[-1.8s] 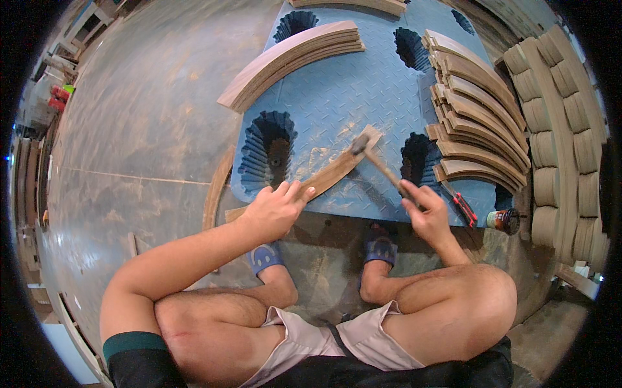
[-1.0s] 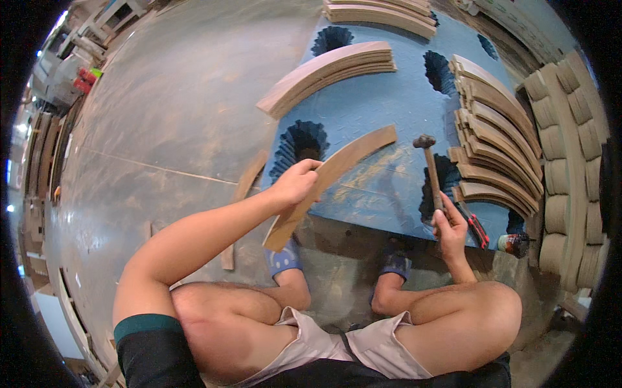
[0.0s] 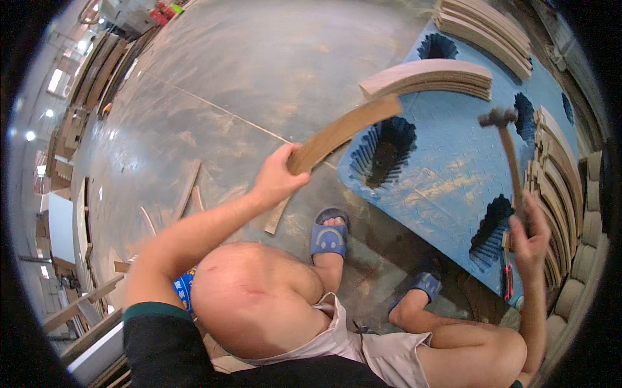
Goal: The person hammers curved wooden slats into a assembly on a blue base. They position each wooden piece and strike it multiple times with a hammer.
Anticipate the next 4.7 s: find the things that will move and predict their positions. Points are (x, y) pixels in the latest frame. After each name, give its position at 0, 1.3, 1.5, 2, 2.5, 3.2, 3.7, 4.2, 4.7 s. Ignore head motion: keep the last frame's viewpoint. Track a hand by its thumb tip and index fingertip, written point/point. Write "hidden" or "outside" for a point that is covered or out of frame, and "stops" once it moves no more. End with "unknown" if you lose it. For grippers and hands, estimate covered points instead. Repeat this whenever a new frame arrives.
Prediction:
wooden-handled hammer: (512, 165) (326, 154) (324, 153) (325, 150) (324, 149) (284, 185) (287, 185) (289, 178) (379, 203)
curved wooden slat: (316, 148) (274, 162) (273, 163) (272, 165) (271, 165) (272, 164) (272, 163) (276, 161) (275, 141)
left hand: (308, 175)/(304, 152) (281, 179)/(276, 166) (281, 179)/(277, 166) (282, 179)/(277, 166) (280, 177)/(272, 164) (268, 210)/(256, 201) (268, 210)/(257, 201) (269, 208)/(257, 200) (269, 171)/(260, 161)
right hand: (515, 221)/(524, 193) (334, 182)/(336, 161) (335, 179)/(333, 159) (338, 175)/(335, 155) (334, 175)/(332, 155) (311, 204)/(296, 184) (317, 200)/(300, 185) (314, 199)/(300, 180) (415, 223)/(393, 202)

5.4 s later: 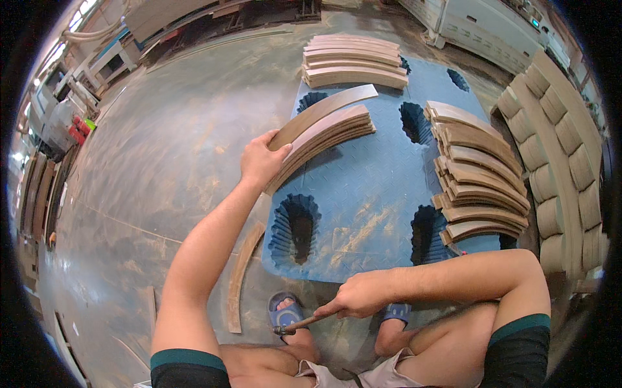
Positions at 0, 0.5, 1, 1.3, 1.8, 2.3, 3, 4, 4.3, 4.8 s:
wooden-handled hammer: (307, 322) (312, 315) (312, 319) (314, 317) (315, 318) (328, 318) (319, 314) (324, 274) (349, 223) (372, 216)
curved wooden slat: (303, 119) (312, 126) (311, 127) (312, 127) (311, 128) (302, 135) stops
curved wooden slat: (237, 275) (237, 275) (237, 275) (237, 275) (237, 275) (237, 275) (192, 243) (189, 224) (177, 182) (262, 172)
left hand: (287, 146)/(274, 133) (289, 158)/(275, 148) (288, 158)/(274, 145) (287, 168)/(271, 150) (287, 163)/(272, 149) (232, 251)/(219, 244) (195, 265)/(184, 257) (191, 239)/(186, 234) (187, 196)/(179, 194) (259, 194)/(248, 168)
right hand: (346, 315)/(318, 318) (344, 312)/(317, 312) (345, 317)/(318, 317) (350, 313)/(323, 316) (355, 311)/(326, 314) (363, 314)/(339, 313) (351, 313)/(332, 308) (353, 281)/(340, 268) (377, 237)/(366, 223) (394, 228)/(386, 217)

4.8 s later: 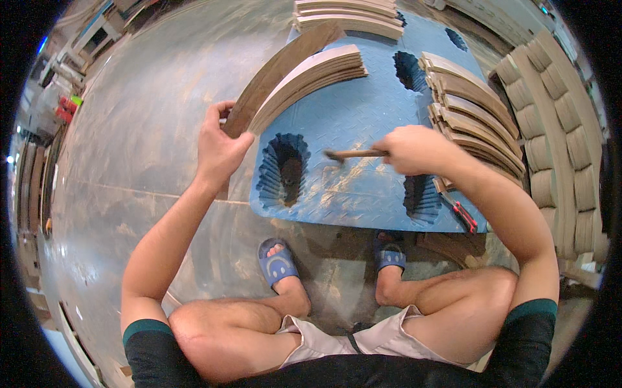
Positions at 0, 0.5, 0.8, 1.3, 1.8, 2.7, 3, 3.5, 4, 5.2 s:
wooden-handled hammer: (364, 153) (360, 154) (364, 200) (408, 130) (403, 138) (388, 185) (381, 179) (424, 150) (413, 162) (386, 178)
curved wooden slat: (248, 102) (283, 104) (289, 112) (336, 172) (349, 171) (347, 171) (348, 168) (353, 166) (348, 169) (346, 171)
left hand: (246, 130)/(234, 104) (266, 141)/(259, 114) (273, 152)/(265, 125) (330, 190)/(323, 169) (326, 214)/(321, 180) (327, 214)/(319, 178) (333, 208)/(324, 173) (329, 217)/(320, 179) (323, 219)/(314, 183) (322, 222)/(313, 185)
right hand: (387, 166)/(379, 156) (381, 169)/(370, 154) (392, 203)/(375, 194) (442, 144)/(430, 135) (428, 166)/(426, 151) (403, 209)/(400, 189) (399, 202)/(396, 182) (432, 172)/(433, 158) (419, 174)/(416, 157) (410, 205)/(397, 183)

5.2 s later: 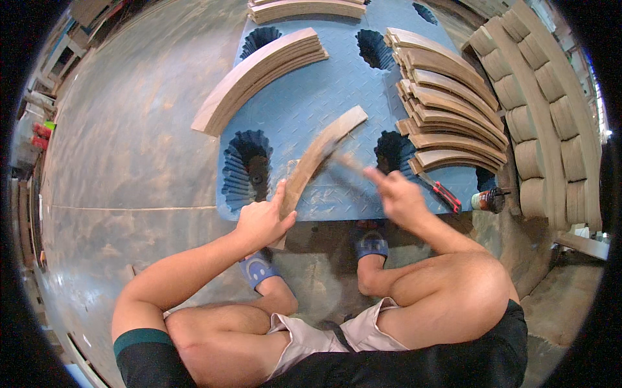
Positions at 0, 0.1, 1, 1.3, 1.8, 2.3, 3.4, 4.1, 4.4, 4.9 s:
wooden-handled hammer: (356, 166) (395, 135) (378, 155) (343, 187) (383, 150) (360, 168) (374, 161) (333, 196) (388, 142) (353, 176)
right hand: (385, 191)/(368, 170) (407, 164)/(403, 139) (389, 172)/(384, 154) (364, 208)/(353, 186) (396, 176)/(389, 154) (383, 191)/(374, 172) (385, 176)/(379, 163) (366, 211)/(352, 197) (398, 167)/(397, 148) (373, 189)/(363, 181)

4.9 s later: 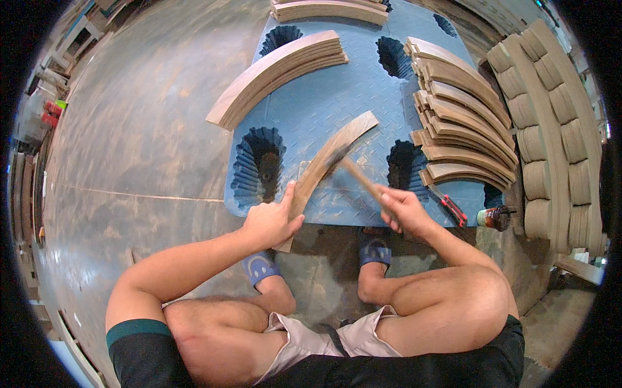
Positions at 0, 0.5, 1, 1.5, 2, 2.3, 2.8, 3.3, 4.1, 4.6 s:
wooden-handled hammer: (364, 181) (337, 202) (394, 147) (353, 188) (375, 169) (365, 183) (367, 176) (396, 158) (407, 146) (382, 159)
curved wooden slat: (315, 172) (316, 171) (316, 170) (316, 171) (316, 171) (312, 177) (313, 178) (315, 179) (302, 199) (303, 182)
left hand: (300, 217)/(288, 178) (301, 219)/(290, 180) (300, 218)/(288, 180) (301, 219)/(289, 180) (302, 214)/(288, 180) (269, 193)/(262, 183) (295, 184)/(324, 181) (308, 171)/(329, 173) (288, 217)/(288, 190) (304, 196)/(295, 175)
right hand: (383, 197)/(373, 187) (371, 222)/(358, 207) (408, 173)/(404, 158) (382, 206)/(378, 190) (395, 194)/(395, 178) (389, 207)/(386, 192) (389, 200)/(386, 188) (406, 182)/(403, 173) (419, 170)/(414, 159) (391, 183)/(387, 167)

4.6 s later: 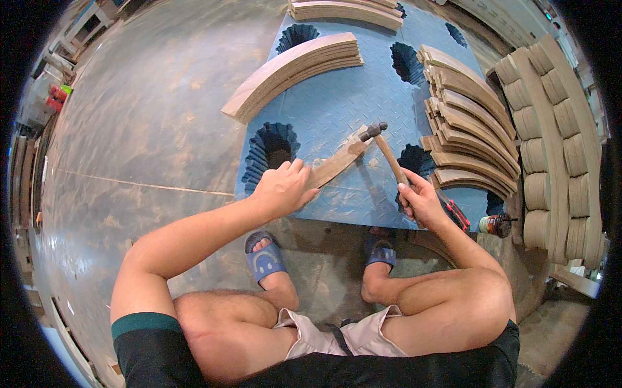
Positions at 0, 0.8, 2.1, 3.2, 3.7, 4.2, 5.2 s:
wooden-handled hammer: (392, 161) (404, 154) (407, 154) (356, 189) (399, 160) (409, 152) (371, 183)
left hand: (314, 193)/(306, 173) (294, 204)/(302, 177) stops
right hand: (399, 185)/(396, 170) (409, 169)/(407, 153) (414, 181)/(415, 161) (384, 213)/(377, 194) (414, 188)/(412, 169) (421, 179)/(418, 164) (391, 200)/(382, 188)

